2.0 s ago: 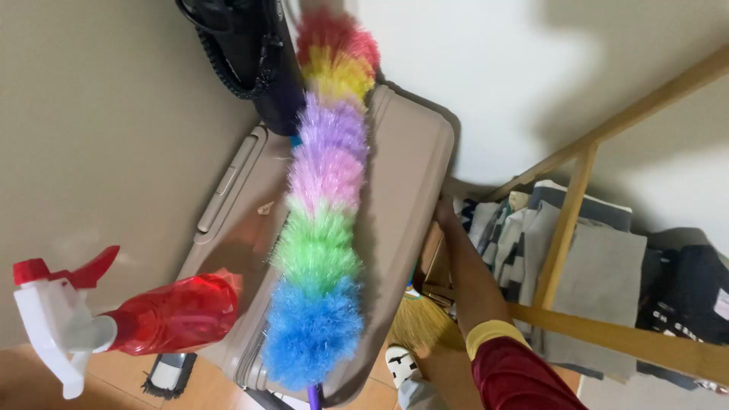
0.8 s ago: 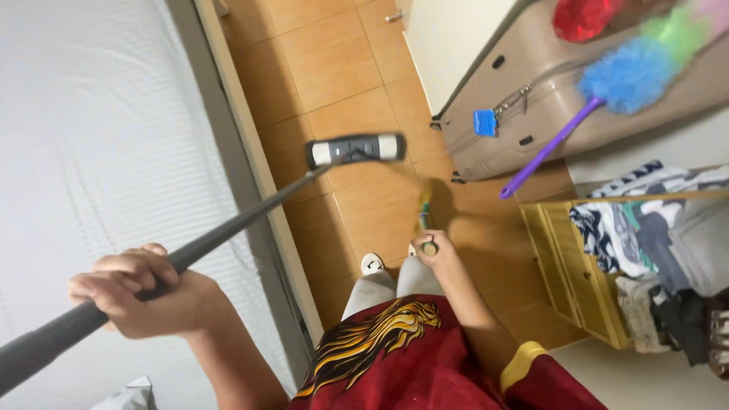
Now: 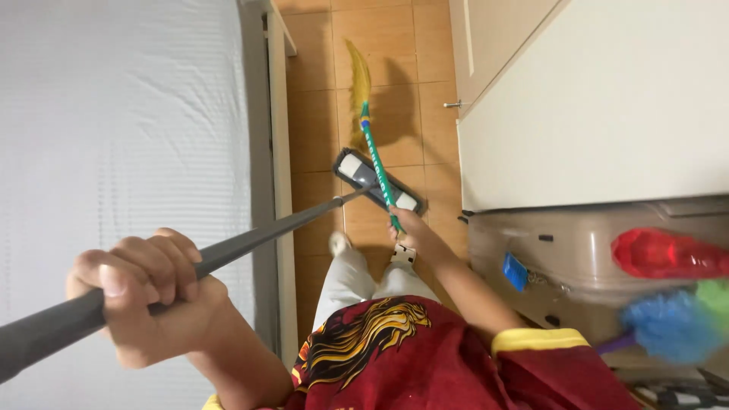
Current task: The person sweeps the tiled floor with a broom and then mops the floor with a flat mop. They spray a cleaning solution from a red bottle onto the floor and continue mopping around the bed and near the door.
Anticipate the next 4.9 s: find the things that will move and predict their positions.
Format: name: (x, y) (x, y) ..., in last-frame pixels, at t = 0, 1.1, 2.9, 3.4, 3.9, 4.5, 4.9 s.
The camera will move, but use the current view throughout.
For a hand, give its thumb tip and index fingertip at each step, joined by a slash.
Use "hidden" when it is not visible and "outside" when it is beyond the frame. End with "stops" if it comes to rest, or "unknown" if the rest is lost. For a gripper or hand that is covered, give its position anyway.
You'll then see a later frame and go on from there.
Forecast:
grass broom with green handle: (366, 123) (388, 81) (424, 160) (424, 160) (418, 157) (381, 181) (420, 152)
flat mop with gray handle: (377, 184) outside hidden hidden (360, 57) outside outside
beige paneled door with metal knob: (496, 40) (496, 40) (496, 40) outside outside outside outside
left hand: (119, 272)/(136, 306) outside unknown
right hand: (391, 207)/(391, 221) (402, 116)/(402, 118) (402, 203)/(398, 202) (395, 201)/(391, 202) (390, 192)/(383, 192) (378, 188)/(373, 185) (346, 210)/(353, 213)

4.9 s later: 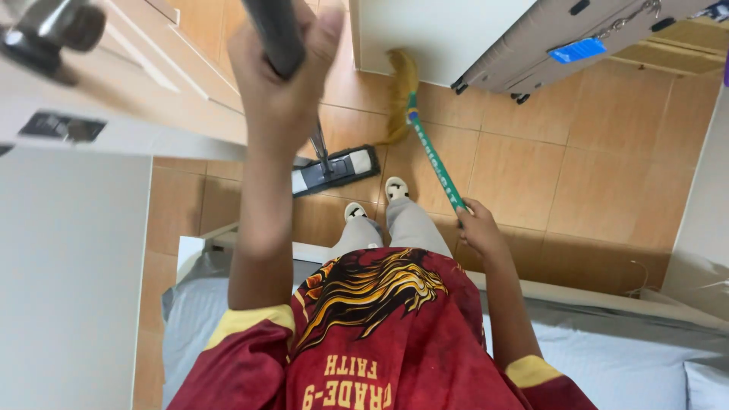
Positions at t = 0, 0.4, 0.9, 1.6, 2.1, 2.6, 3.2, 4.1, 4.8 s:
grass broom with green handle: (412, 115) (446, 123) (334, 79) (326, 71) (308, 75) (300, 29) outside (321, 124) (303, 11)
flat mop with gray handle: (329, 171) (330, 114) (267, 81) (124, 44) (117, 30) outside outside (235, 118) (243, 124)
beige paneled door with metal knob: (142, 85) (54, 112) (54, 112) (54, 112) (54, 112) (54, 112) (54, 112) (54, 112) outside
left hand: (328, 22)/(313, 69) (233, 34)/(226, 82) (81, 43)/(81, 84) (36, 95)/(31, 135) (69, 62)/(56, 94) (43, 99)/(49, 122) (130, 65)/(128, 86) (100, 185)/(113, 199) (130, 150)/(110, 152)
right hand: (459, 211)/(457, 203) (446, 178)/(448, 179) (383, 149)/(384, 144) (338, 92)/(339, 95) (372, 144)/(369, 155) (338, 39)/(340, 47) (345, 15)/(360, 22) (355, 111)/(361, 112) (387, 108)/(395, 105)

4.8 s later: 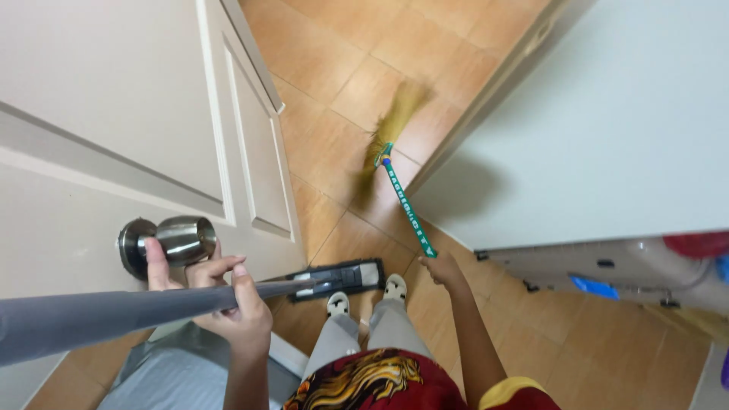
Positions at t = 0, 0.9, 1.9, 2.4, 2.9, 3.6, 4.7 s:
grass broom with green handle: (386, 161) (408, 252) (418, 240) (417, 245) (416, 253) (339, 210) (236, 161)
flat mop with gray handle: (335, 279) (415, 264) (403, 248) (382, 270) (356, 280) (281, 269) (285, 282)
beige paneled door with metal knob: (154, 154) (266, 103) (381, 96) (365, 79) (342, 98) (368, 121) (368, 121)
left hand: (240, 267)/(224, 263) (426, 164)/(415, 149) (375, 140)/(378, 95) (445, 98)/(439, 49) (450, 88)/(438, 92) (152, 170)/(138, 146) (150, 172)/(136, 166)
right hand: (423, 258)/(430, 259) (472, 217)/(471, 210) (483, 197)/(490, 197) (473, 221)/(482, 221) (452, 243)/(460, 243) (334, 163)/(345, 156) (244, 244)/(236, 242)

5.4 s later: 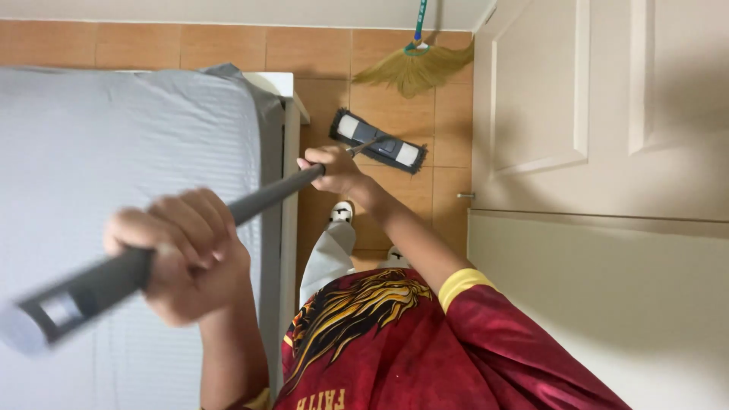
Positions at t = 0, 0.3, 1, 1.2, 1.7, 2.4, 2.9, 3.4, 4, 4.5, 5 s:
grass broom with green handle: (417, 39) (417, 39) (417, 39) (417, 39) (417, 39) (418, 29) (414, 42) (425, 24) (435, 55) (431, 173) (448, 345)
flat mop with gray handle: (378, 141) (392, 171) (380, 133) (392, 97) outside outside outside outside outside (446, 71) (498, 265)
left hand: (177, 244)/(179, 255) outside/(312, 369) (292, 117)/(270, 122) outside outside outside outside outside outside (627, 75)/(627, 54) outside
right hand: (299, 158)/(313, 169) (335, 206)/(347, 209) (326, 139)/(341, 141) (350, 101)/(357, 93) outside outside outside outside outside/(461, 1) (506, 131)/(517, 122) (543, 389)/(530, 400)

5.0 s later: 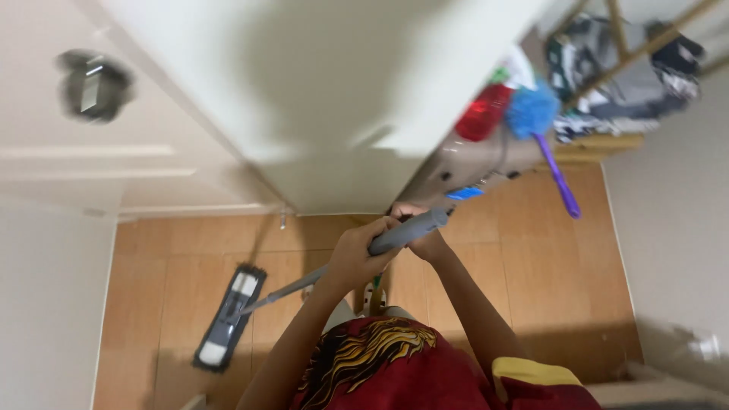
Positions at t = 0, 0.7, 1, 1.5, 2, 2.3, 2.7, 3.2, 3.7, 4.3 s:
grass broom with green handle: (376, 285) (553, 270) (558, 204) (584, 226) (639, 273) (639, 273) hidden hidden hidden hidden
flat mop with gray handle: (230, 317) (452, 223) (476, 211) (464, 214) (479, 351) outside outside (242, 390) outside outside
left hand: (399, 247)/(394, 239) (578, 231)/(571, 231) (596, 223)/(590, 220) (545, 195)/(539, 210) outside outside outside (435, 313)/(417, 329) outside outside
right hand: (387, 220)/(398, 230) (650, 207)/(656, 218) (600, 130)/(599, 133) (559, 19)/(545, 11) (472, 388)/(466, 400) outside outside (358, 340)/(348, 340) outside outside

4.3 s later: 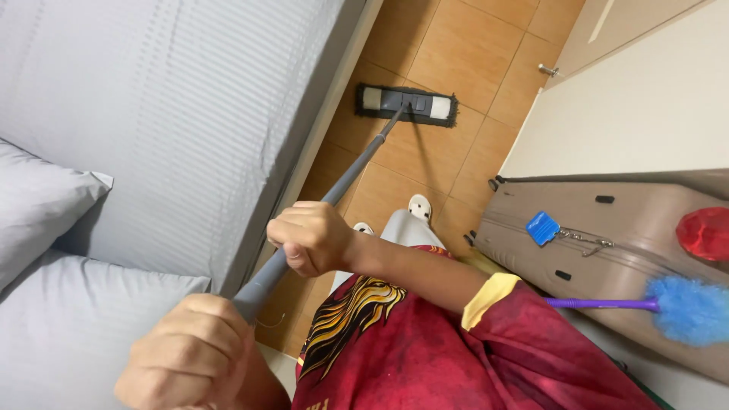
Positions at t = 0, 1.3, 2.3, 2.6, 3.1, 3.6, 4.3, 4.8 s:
flat mop with gray handle: (406, 105) outside outside outside outside outside outside outside
left hand: (209, 400)/(208, 381) outside outside outside outside outside outside outside
right hand: (278, 243)/(290, 243) outside outside outside outside outside outside outside

